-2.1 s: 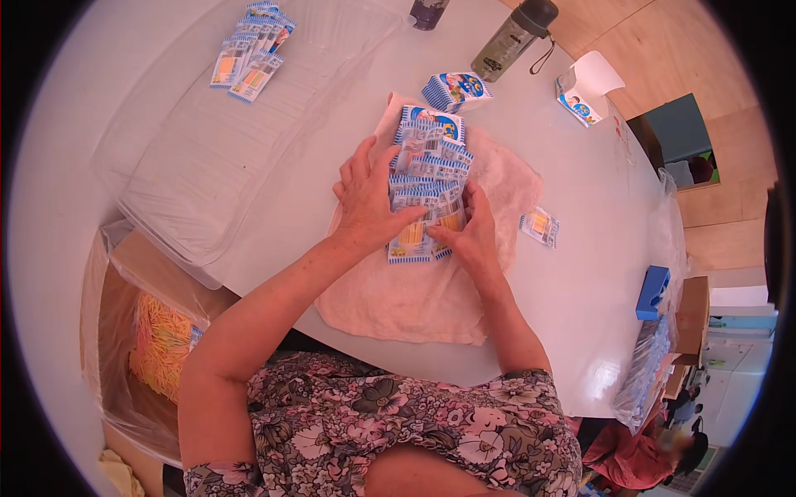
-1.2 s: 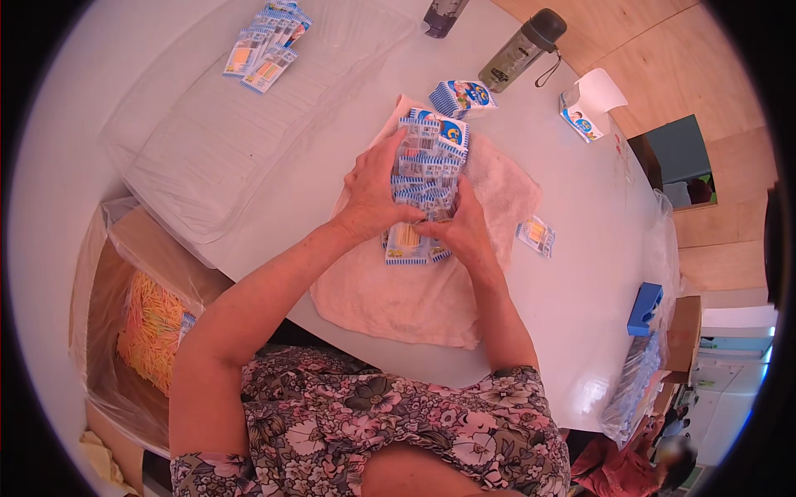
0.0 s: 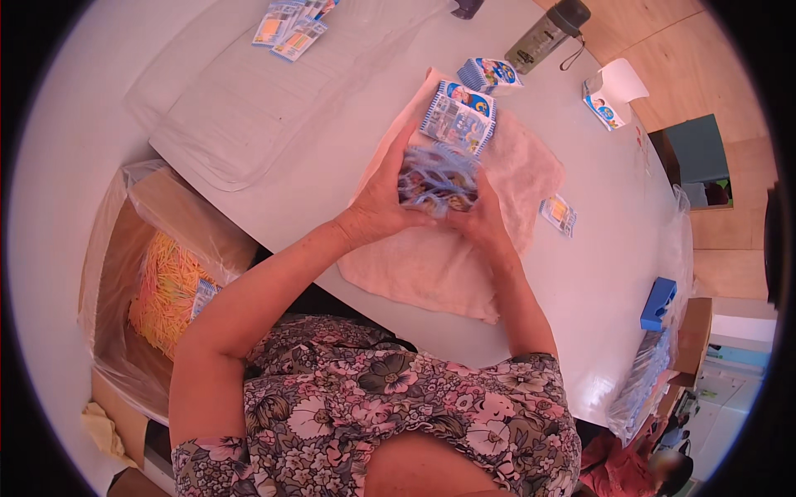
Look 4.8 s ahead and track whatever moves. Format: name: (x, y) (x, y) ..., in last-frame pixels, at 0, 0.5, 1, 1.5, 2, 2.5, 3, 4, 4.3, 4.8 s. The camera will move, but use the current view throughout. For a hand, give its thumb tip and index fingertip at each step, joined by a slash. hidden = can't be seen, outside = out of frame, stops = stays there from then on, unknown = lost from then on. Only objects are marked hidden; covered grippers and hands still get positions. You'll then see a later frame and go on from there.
stack of filled blue-and-white packets: (438, 180) (433, 168) (432, 165) (425, 164) (486, 129) (312, 26) (294, 10) (275, 35) (240, 41) (240, 41)
left hand: (438, 218)/(421, 122) (434, 205)/(424, 148) (435, 196)/(426, 153) (432, 200)/(421, 153) (329, 295)/(324, 244) (207, 375)/(199, 370) (211, 374)/(204, 368) (208, 372)/(202, 368) (203, 358)/(199, 349) (204, 300)/(200, 292)
right hand: (440, 212)/(458, 161) (436, 190)/(451, 154) (464, 207)/(472, 187) (425, 198)/(434, 140) (467, 128)/(472, 87) (318, 23)/(330, 20) (288, 8)/outside (269, 36)/outside (159, 172)/(129, 159) (203, 291)/(202, 281)

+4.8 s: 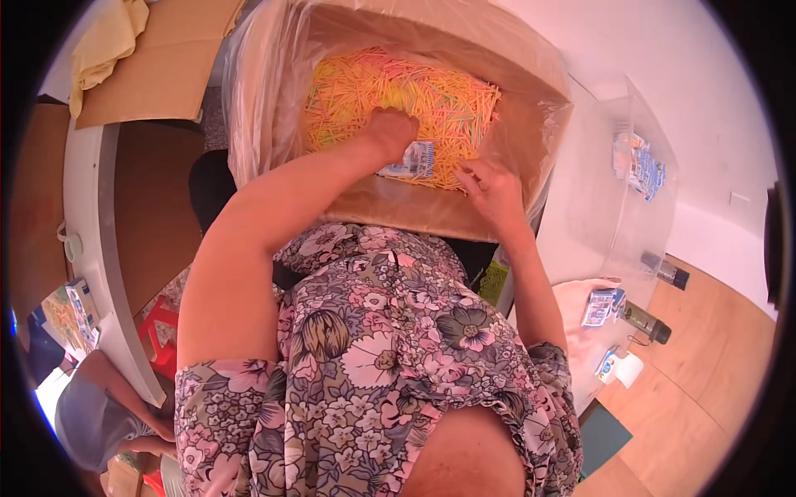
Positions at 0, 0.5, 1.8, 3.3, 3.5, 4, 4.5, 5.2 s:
blue-and-white plastic packet: (409, 159) (415, 155) (380, 160) (397, 151) (395, 149) (426, 166) (417, 130) (418, 150)
bundle of yellow sticks: hidden hidden hidden (401, 96) (415, 91) (434, 121) (462, 170) (462, 137)
left hand: (400, 144)/(404, 135) (403, 143)/(411, 138) (369, 172)/(359, 170) (381, 160)/(390, 156) (389, 160)/(395, 158) (424, 164)/(422, 157) (407, 133)/(415, 132) (410, 152)/(416, 145)
right hand: (461, 176)/(467, 170) (462, 178)/(468, 168) (353, 79)/(349, 72) (388, 78)/(379, 94) (397, 85)/(377, 85) (408, 113)/(418, 110) (449, 142)/(453, 148) (449, 103)/(459, 116)

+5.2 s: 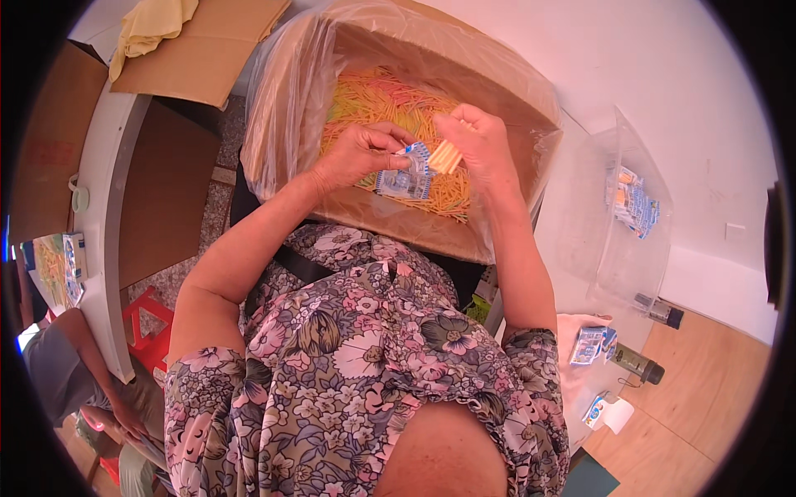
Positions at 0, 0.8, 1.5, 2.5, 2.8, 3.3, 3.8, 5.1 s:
blue-and-white plastic packet: (410, 164) (414, 165) (589, 353) (582, 355) stops
blue-and-white plastic packet: (402, 186) (402, 186) (402, 186) (412, 181) (408, 178) (390, 199) (387, 184) (389, 186)
left hand: (403, 166)/(409, 160) (406, 166)/(413, 164) (400, 178)/(408, 159) (399, 173)/(411, 168) (395, 191)/(410, 188) (385, 207)/(377, 208) (385, 193)/(374, 194) (386, 189)/(381, 191)
right hand: (440, 119)/(449, 133) (424, 124)/(437, 128) (597, 355)/(602, 346) (441, 143)/(448, 144) (421, 130)/(427, 133) (383, 145)/(397, 146) (394, 114)/(399, 115) (378, 102)/(371, 115)

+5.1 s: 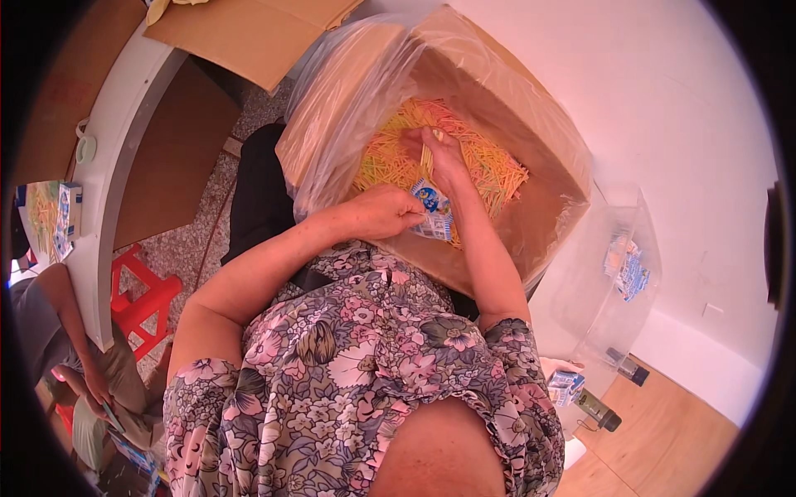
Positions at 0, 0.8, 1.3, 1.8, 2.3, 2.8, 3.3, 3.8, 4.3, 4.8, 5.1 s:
blue-and-white plastic packet: (430, 224) (428, 200) (424, 208) (426, 217) (434, 207) (432, 205) (423, 212) (435, 226) (438, 208) (436, 179) (439, 198)
bundle of yellow sticks: (429, 154) (440, 157) (438, 161) (439, 168) (469, 181) (487, 218) (482, 206) (455, 192) (484, 212) (439, 247) (495, 213)
left hand: (418, 219)/(411, 218) (432, 186)/(434, 188) (426, 196)/(427, 198) (431, 213)/(431, 216) (432, 203)/(432, 203) (429, 203)/(434, 201) (428, 207)/(434, 207) (431, 228)/(429, 228) (435, 209)/(438, 209) (433, 184)/(438, 185) (431, 197)/(437, 195)
right hand: (424, 126)/(413, 136) (427, 154)/(429, 160) (440, 145)/(439, 162) (436, 160)/(437, 168) (460, 167)/(462, 172) (482, 186)/(479, 199) (486, 171)/(481, 184) (437, 183)/(444, 190) (493, 180)/(491, 194) (436, 229)/(441, 230) (495, 186)/(493, 199)

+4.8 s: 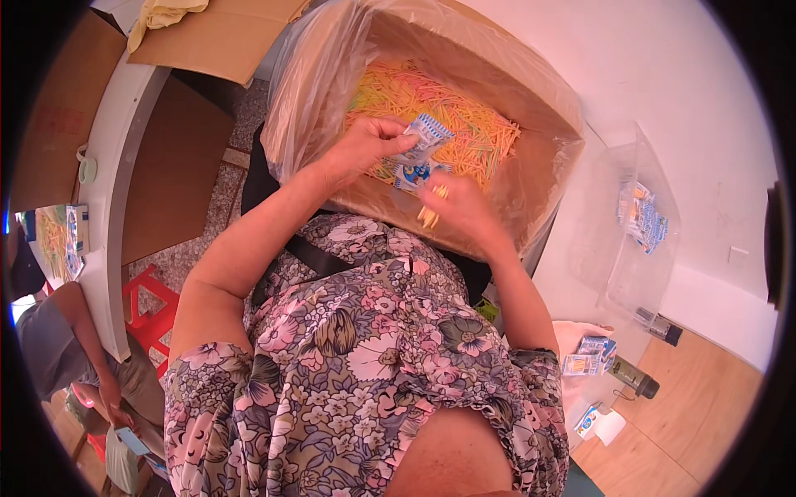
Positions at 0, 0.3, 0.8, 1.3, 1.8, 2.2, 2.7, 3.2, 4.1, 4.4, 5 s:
blue-and-white plastic packet: (419, 139) (425, 157) (425, 160) (590, 283) (581, 346) (577, 337) stops
bundle of yellow sticks: (433, 207) (480, 157) hidden hidden hidden hidden hidden hidden hidden hidden hidden
bundle of pink sticks: hidden hidden hidden hidden hidden hidden hidden hidden (422, 101) (429, 104) (454, 104)
left hand: (415, 142)/(421, 144) (415, 156)/(422, 154) (421, 158)/(430, 161) (435, 168)/(433, 157) (407, 174)/(415, 158) (410, 188)/(415, 181) (399, 183)/(398, 176) (400, 184)/(401, 177) (409, 163)/(405, 160) stops
right hand: (426, 188)/(432, 190) (473, 128)/(476, 144) (445, 134)/(453, 135) (596, 279)/(604, 267) (603, 346)/(611, 344) (474, 163)/(476, 163) (434, 98)/(434, 89) (432, 97)/(433, 91) (426, 72)/(422, 87) (432, 79)/(425, 90) (465, 80)/(453, 83)

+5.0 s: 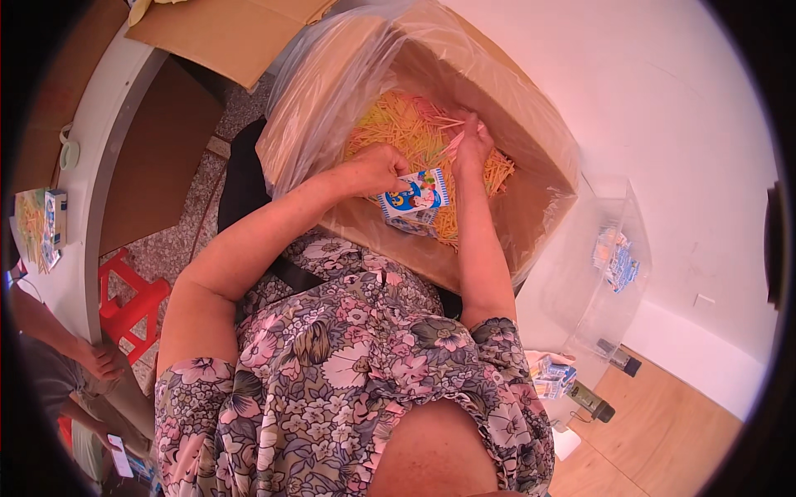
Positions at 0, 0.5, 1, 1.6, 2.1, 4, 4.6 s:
blue-and-white plastic packet: (414, 194) (425, 209) (428, 202) (418, 202) (427, 200) (428, 189) (424, 194)
bundle of pink sticks: (456, 134) (433, 158) (425, 156) hidden hidden (463, 244) (470, 244)
left hand: (404, 190)/(402, 184) (416, 205)/(416, 201) (422, 202)/(422, 197) (414, 198)/(411, 192) (419, 197)/(427, 196) (428, 174)/(428, 182) (425, 179)/(421, 182)
right hand: (472, 113)/(459, 112) (459, 123)/(439, 135) (441, 134)/(422, 145) (421, 142)/(424, 150) (434, 209)/(441, 214) (455, 221)/(458, 233) (469, 219)/(469, 231)

